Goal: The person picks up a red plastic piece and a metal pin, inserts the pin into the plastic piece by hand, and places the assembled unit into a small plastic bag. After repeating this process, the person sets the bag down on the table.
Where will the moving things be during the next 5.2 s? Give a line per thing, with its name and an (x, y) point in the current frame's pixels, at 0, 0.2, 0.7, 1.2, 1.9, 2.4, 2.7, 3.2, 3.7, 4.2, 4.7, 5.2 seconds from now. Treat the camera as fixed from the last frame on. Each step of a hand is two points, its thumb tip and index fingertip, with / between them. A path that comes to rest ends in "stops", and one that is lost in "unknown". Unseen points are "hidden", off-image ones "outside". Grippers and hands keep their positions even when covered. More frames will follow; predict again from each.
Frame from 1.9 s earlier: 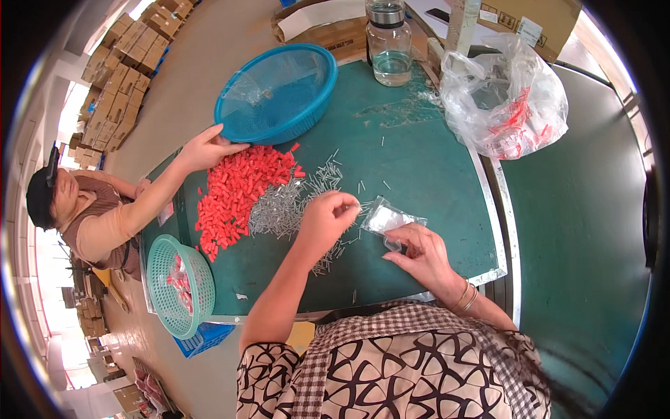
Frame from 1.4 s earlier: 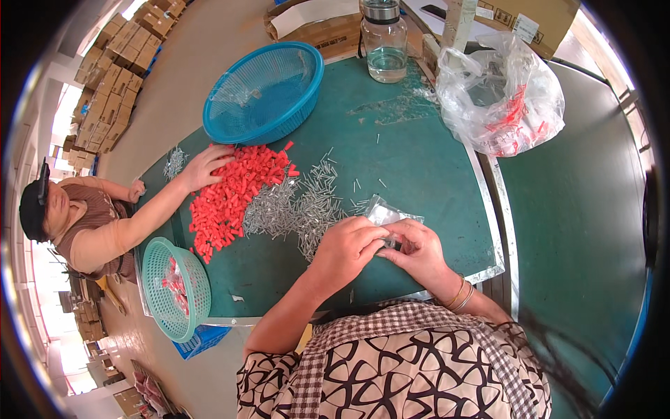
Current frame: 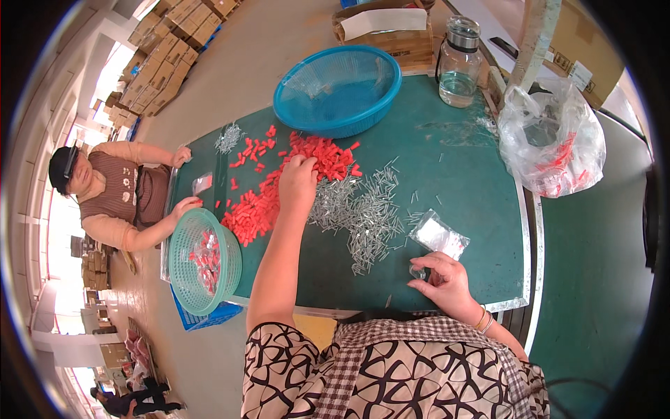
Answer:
small clear plastic bag: (418, 272) (418, 271) (420, 261) (415, 256) (416, 254) (414, 250) (409, 261) (412, 254) (411, 254) (408, 258) hidden hidden
left hand: (313, 170)/(312, 158) (315, 169)/(313, 164) (409, 260)/(416, 253) (406, 254)/(407, 245) (413, 265)/(417, 251) (404, 258)/(403, 252) (403, 258)/(406, 253) (405, 254)/(406, 249) (399, 252)/(401, 249) (396, 261)/(397, 258) (245, 261)/(245, 248) (411, 276)/(408, 264)
right hand: (413, 284)/(413, 262) (413, 283)/(415, 261) (403, 271)/(407, 246) (405, 267)/(411, 243) (409, 264)/(413, 242) (407, 265)/(411, 237) (415, 258)/(412, 255) (420, 255)/(419, 250) (419, 256)/(419, 253) (421, 256)/(419, 256) (425, 235)/(403, 250) (422, 243)/(410, 233)

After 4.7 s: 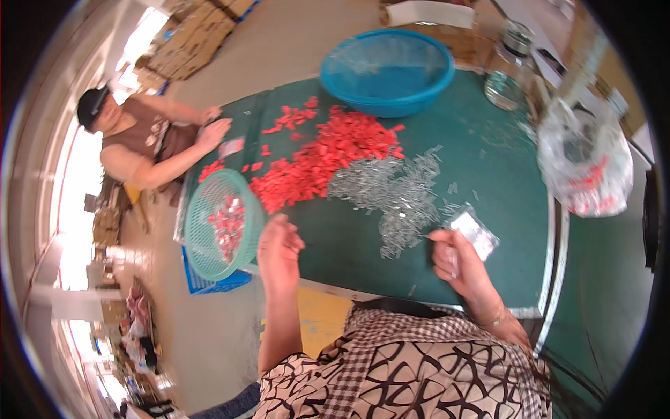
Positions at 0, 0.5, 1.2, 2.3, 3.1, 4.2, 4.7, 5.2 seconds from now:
small clear plastic bag: (453, 262) (449, 261) (444, 250) (436, 248) (437, 252) (440, 254) stops
left hand: (269, 229)/(271, 216) (437, 268)/(437, 255) (428, 251)/(428, 241) (429, 247)/(433, 234) (430, 250)/(432, 244) (432, 249)/(432, 247) (438, 255)/(435, 251) (436, 254)/(436, 250)
right hand: (457, 228)/(434, 240) (453, 236)/(442, 225) (446, 250)/(443, 220) (445, 249)/(442, 242) (440, 251)/(440, 245) (450, 253)/(442, 254) (447, 257)/(445, 251) (446, 257)/(446, 252)

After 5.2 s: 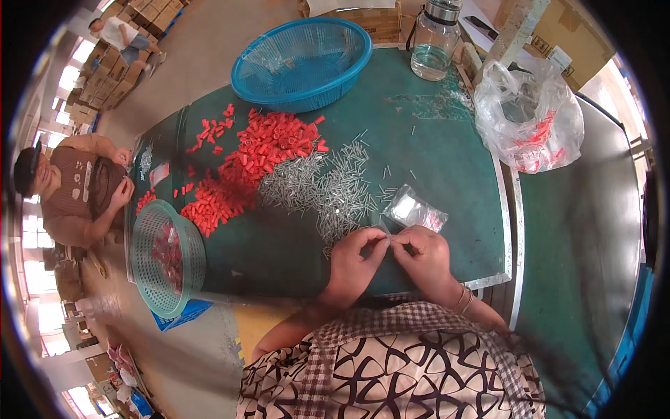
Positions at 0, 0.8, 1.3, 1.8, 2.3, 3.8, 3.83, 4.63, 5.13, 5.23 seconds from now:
small clear plastic bag: (389, 238) (388, 231) (386, 233) (390, 252) (395, 246) (398, 249) (396, 248) (408, 248) (390, 248) (396, 245)
metal pin: hidden hidden hidden hidden hidden hidden hidden hidden (373, 225) (388, 239)
left hand: (384, 243)/(383, 238) (384, 239)/(381, 233) (379, 240)/(377, 238) (384, 251)/(382, 251) (384, 258)/(393, 249) (368, 212)/(372, 205) (368, 213)/(370, 209) (378, 220)/(375, 217) (371, 229)/(372, 224) (383, 242)/(385, 237)
right hand: (395, 244)/(394, 239) (397, 245)/(399, 243) (398, 245)/(401, 235) (386, 265)/(386, 238) (388, 260)/(389, 238) (390, 262)/(390, 245) (390, 263)/(390, 246) (394, 264)/(394, 248) (384, 264)/(385, 242) (386, 261)/(388, 240)

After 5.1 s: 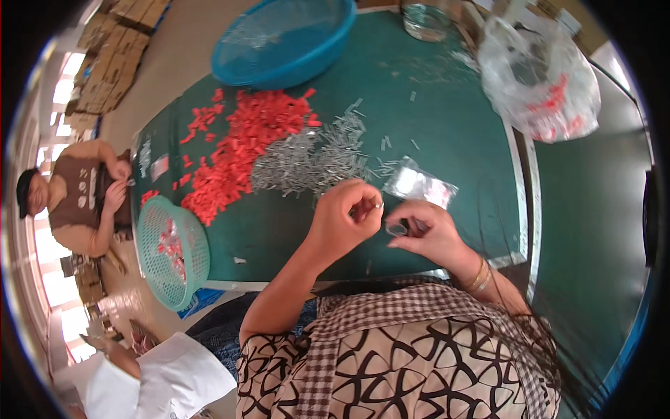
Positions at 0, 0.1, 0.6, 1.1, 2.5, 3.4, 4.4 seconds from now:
small clear plastic bag: (398, 229) (405, 226) (405, 228) (402, 236) (382, 216) (390, 219) (411, 214)
red plastic piece: hidden hidden hidden hidden (370, 210) hidden (411, 212)
metal pin: (378, 205) (395, 221) hidden hidden hidden hidden hidden
left hand: (377, 210)/(377, 205) (390, 224)/(390, 219) (359, 197)/(359, 191) (282, 136)/(280, 124) (368, 217)/(369, 203) (380, 227)/(379, 216) (379, 217)/(378, 207)
right hand: (393, 246)/(393, 223) (394, 244)/(395, 221) (395, 246)/(399, 221) (393, 252)/(395, 232) (375, 231)/(376, 206) (374, 232)/(376, 209) (401, 231)/(407, 206)

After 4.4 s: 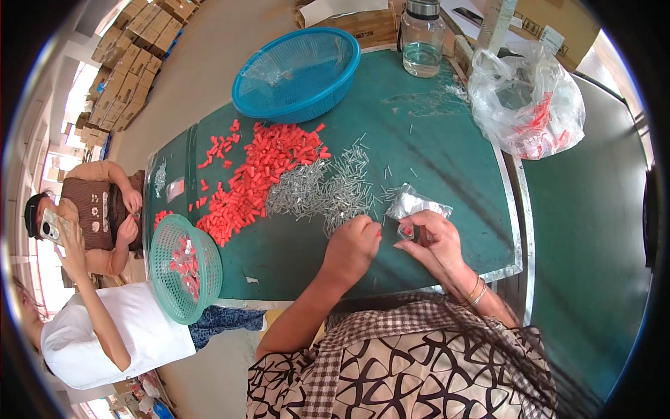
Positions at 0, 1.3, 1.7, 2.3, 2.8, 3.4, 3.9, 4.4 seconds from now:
small clear plastic bag: (406, 231) (395, 235) (386, 235) (372, 234) (371, 234) (377, 238) (376, 241) (383, 238)
red plastic piece: (406, 229) (393, 235) (385, 235) (370, 234) (370, 234) hidden hidden hidden
left hand: (378, 237)/(377, 228) (385, 237)/(394, 225) (352, 235)/(367, 222) (365, 239)/(368, 218) (369, 241)/(369, 230) (371, 243)/(371, 237) (364, 245)/(364, 240) (376, 244)/(372, 238)
right hand: (398, 248)/(402, 224) (386, 247)/(386, 212) (380, 249)/(383, 219) (381, 236)/(379, 231) (381, 237)/(380, 233) (385, 242)/(386, 237) stops

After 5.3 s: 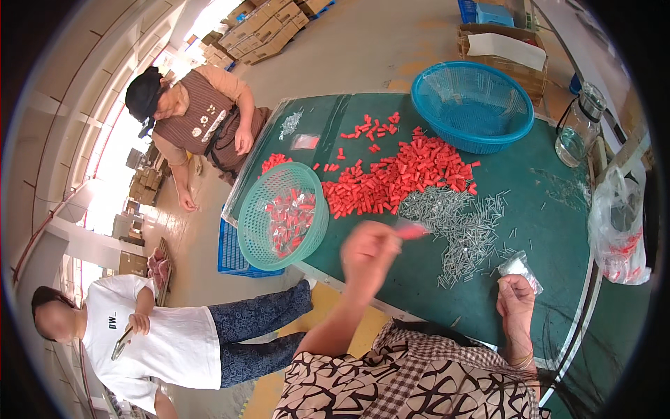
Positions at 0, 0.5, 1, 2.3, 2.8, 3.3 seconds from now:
small clear plastic bag: hidden (501, 299) (518, 270) hidden hidden hidden
left hand: (390, 242)/(388, 239) (479, 295)/(484, 283) (506, 311)/(511, 303) outside unknown
right hand: (500, 283)/(499, 283) (512, 273)/(504, 272) (526, 269)/(525, 252) unknown

